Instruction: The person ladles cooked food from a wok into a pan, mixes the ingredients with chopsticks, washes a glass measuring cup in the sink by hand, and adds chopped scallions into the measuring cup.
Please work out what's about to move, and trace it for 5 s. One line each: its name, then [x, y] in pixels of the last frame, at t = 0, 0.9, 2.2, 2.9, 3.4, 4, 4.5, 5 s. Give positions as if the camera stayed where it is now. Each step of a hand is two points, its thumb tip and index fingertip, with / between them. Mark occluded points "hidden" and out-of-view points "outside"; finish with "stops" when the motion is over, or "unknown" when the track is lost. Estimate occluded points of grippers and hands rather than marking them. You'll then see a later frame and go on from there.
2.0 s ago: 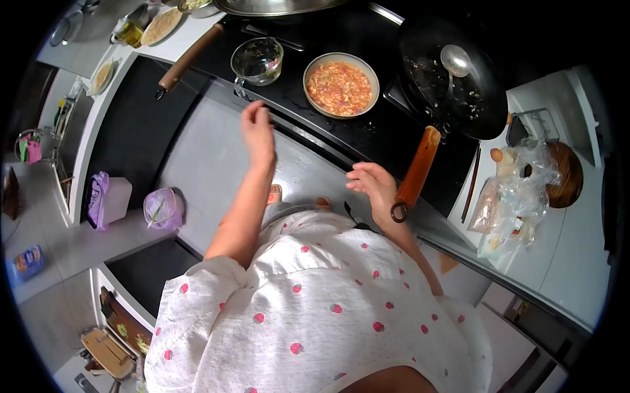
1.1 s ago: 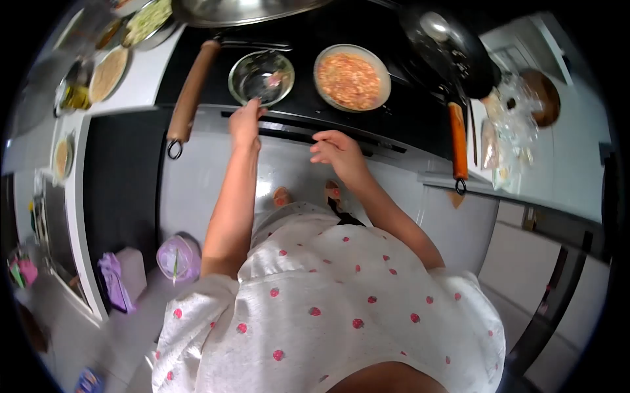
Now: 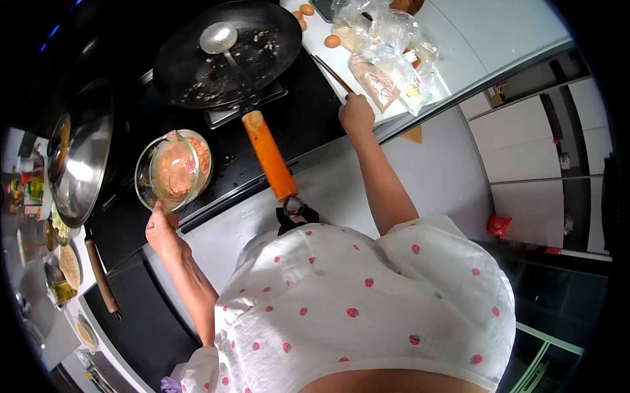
glass measuring cup: [168, 173] [264, 145] [158, 252] [136, 230] [143, 223] [146, 211] [146, 204] [139, 210]
pair of dark wooden chopsticks: [336, 78] [334, 81] [232, 221] [178, 253] [193, 211] [201, 216] [196, 230] [208, 206]
left hand: [156, 201]/[166, 220] [242, 174]/[248, 187] [163, 265]/[174, 278] [142, 245]/[153, 258] [146, 235]/[152, 254] [155, 221]/[152, 239] [158, 216]/[153, 233] [150, 219]/[148, 236]
right hand: [346, 106]/[347, 103] [338, 94]/[341, 84] [227, 251]/[211, 238] [172, 270]/[158, 267] [178, 231]/[174, 224] [196, 230]/[184, 221] [196, 244]/[187, 235] [211, 228]/[202, 218]

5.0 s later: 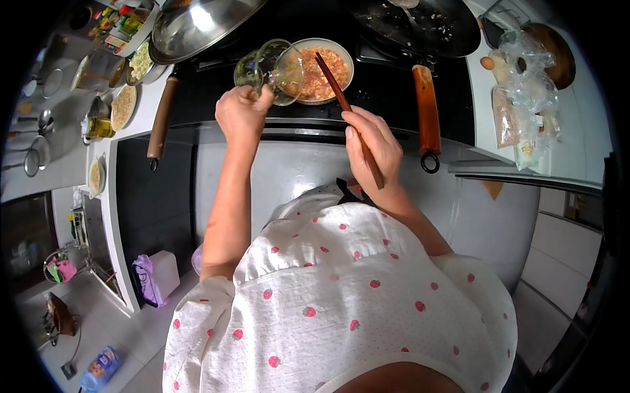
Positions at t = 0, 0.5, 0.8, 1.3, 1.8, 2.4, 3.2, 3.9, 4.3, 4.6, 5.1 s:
glass measuring cup: [269, 72] [227, 96] [230, 93] [232, 88] [231, 79] stops
pair of dark wooden chopsticks: [348, 112] [288, 111] [238, 114] [234, 98] [226, 97] [232, 96] [326, 99] [319, 85] [316, 90] [327, 79] [326, 98]
left hand: [270, 89]/[254, 103] [220, 113]/[226, 126] [226, 112]/[233, 117] [225, 108]/[231, 115] [220, 101]/[232, 106] [216, 113]/[225, 114] [279, 89]/[275, 87] [284, 90]/[281, 83] [280, 91]/[278, 85] [278, 90]/[277, 84] [273, 91]/[274, 87]
right hand: [349, 130]/[350, 115] [290, 134]/[284, 118] [247, 133]/[233, 122] [239, 117]/[228, 106] [231, 114]/[222, 99] [230, 114]/[225, 101] [337, 100]/[333, 92] [324, 87]/[325, 77] [320, 91]/[320, 83] [326, 84]/[327, 78] [326, 100]/[321, 90]

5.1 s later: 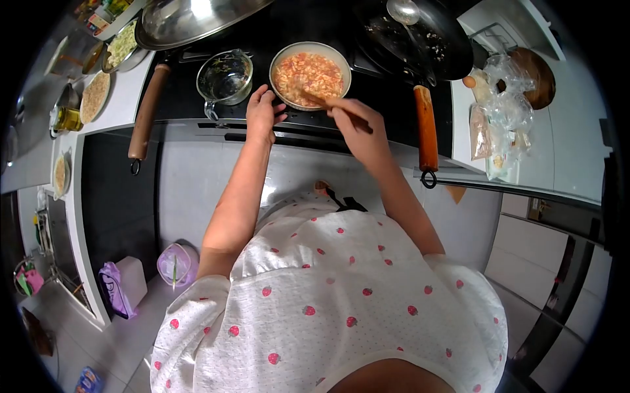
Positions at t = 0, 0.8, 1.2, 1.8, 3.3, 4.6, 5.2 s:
glass measuring cup: [224, 79] [224, 79] [224, 79] [224, 79] [225, 78] [229, 91] [229, 90]
pair of dark wooden chopsticks: [336, 109] [353, 94] [329, 110] [327, 115] [331, 108] [345, 89] [355, 93]
left hand: [269, 92]/[267, 87] [269, 96]/[268, 91] [270, 96]/[268, 90] [272, 95]/[273, 90] [213, 96]/[210, 104] [224, 105]/[229, 115] [224, 106]/[230, 114]
right hand: [335, 111]/[331, 100] [354, 100]/[353, 88] [334, 111]/[330, 104] [328, 117]/[325, 107] [326, 111]/[325, 104] [341, 91]/[341, 84] [356, 96]/[354, 89]

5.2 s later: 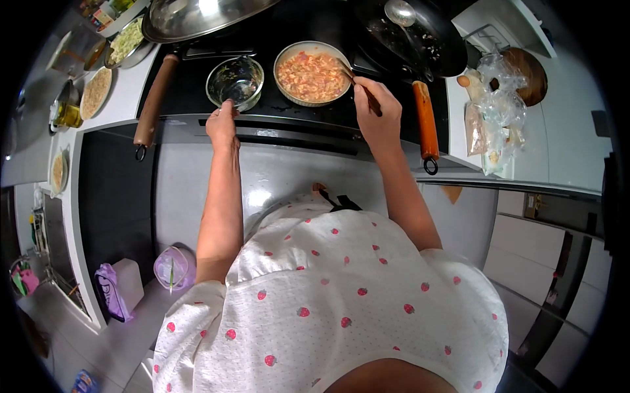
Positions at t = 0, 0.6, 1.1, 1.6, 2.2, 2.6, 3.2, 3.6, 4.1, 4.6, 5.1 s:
glass measuring cup: [235, 84] [235, 85] [229, 92] [228, 108] [241, 122] [244, 121] [245, 122] [254, 132] [257, 121] [261, 132] [164, 214]
pair of dark wooden chopsticks: [359, 85] [357, 79] [340, 81] [328, 86] [364, 106] [367, 91] [358, 106] [354, 105] [368, 141] [366, 138] [199, 238]
left hand: [229, 100]/[235, 108] [228, 100]/[234, 109] [222, 108]/[227, 116] [220, 126]/[226, 136] [233, 143]/[239, 152] [237, 143]/[242, 149] [238, 144]/[243, 149] [242, 145]/[247, 153] [243, 139]/[250, 147] [248, 147]/[254, 150] [175, 228]/[186, 233]
right hand: [360, 88]/[358, 82] [361, 80]/[358, 75] [340, 82]/[340, 77] [331, 85]/[328, 81] [365, 105]/[359, 99] [364, 93]/[361, 87] [349, 104]/[349, 102] [347, 113]/[346, 102] [357, 157]/[358, 145] [357, 158]/[357, 143] [213, 231]/[207, 226]

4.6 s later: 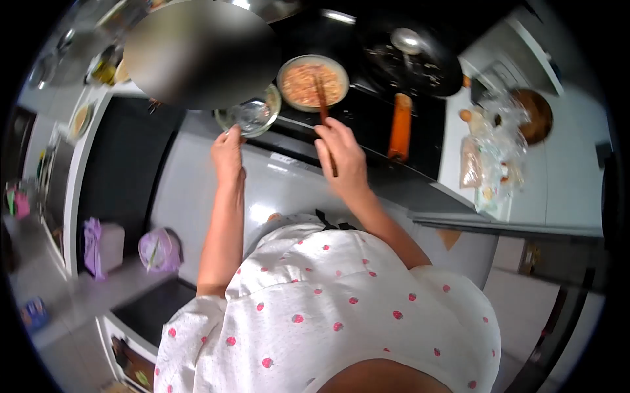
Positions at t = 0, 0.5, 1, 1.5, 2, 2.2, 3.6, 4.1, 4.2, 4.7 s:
glass measuring cup: [248, 113] [162, 164] [72, 220] [50, 218] [42, 215] [42, 213] [50, 188] [49, 194] stops
pair of dark wooden chopsticks: [325, 120] [177, 174] [61, 204] [49, 186] [42, 202] [40, 206] stops
left hand: [236, 126]/[242, 132] [161, 185]/[168, 193] [76, 234]/[81, 234] [55, 227]/[56, 226] [45, 222]/[47, 220] [44, 220]/[45, 219] [50, 193]/[52, 192] [48, 199]/[51, 199] [50, 200]/[53, 199] [46, 196]/[48, 201]
right hand: [321, 143]/[322, 129] [184, 179]/[180, 173] [69, 206]/[65, 204] [52, 187]/[51, 186] [49, 198]/[47, 200] [44, 197]/[42, 199] [48, 184]/[55, 183] [52, 191]/[54, 190] [52, 189]/[53, 187] [55, 194]/[57, 196]

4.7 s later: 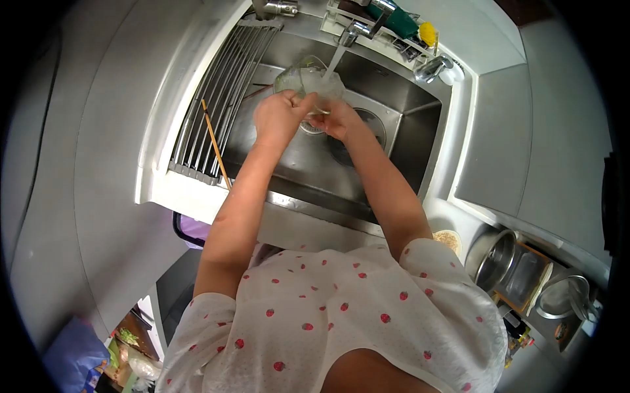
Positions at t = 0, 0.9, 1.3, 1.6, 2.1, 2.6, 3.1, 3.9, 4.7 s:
glass measuring cup: [307, 88] [314, 95] [304, 90] [326, 93] [321, 102] [331, 91] [340, 80] [302, 82] [318, 112]
left hand: [313, 96]/[296, 114] [291, 103]/[287, 114] [304, 97]/[303, 95] [302, 100]/[302, 106] [309, 98]/[308, 110] [324, 83]/[318, 95] [314, 90]/[313, 102] [308, 113]/[288, 115] [303, 151]/[285, 152]
right hand: [316, 99]/[311, 96] [325, 104]/[320, 96] [340, 97]/[325, 64] [340, 100]/[340, 82] [338, 67]/[335, 70] [308, 40]/[307, 46] [277, 28]/[295, 6] [310, 89]/[299, 83] [345, 117]/[344, 99]

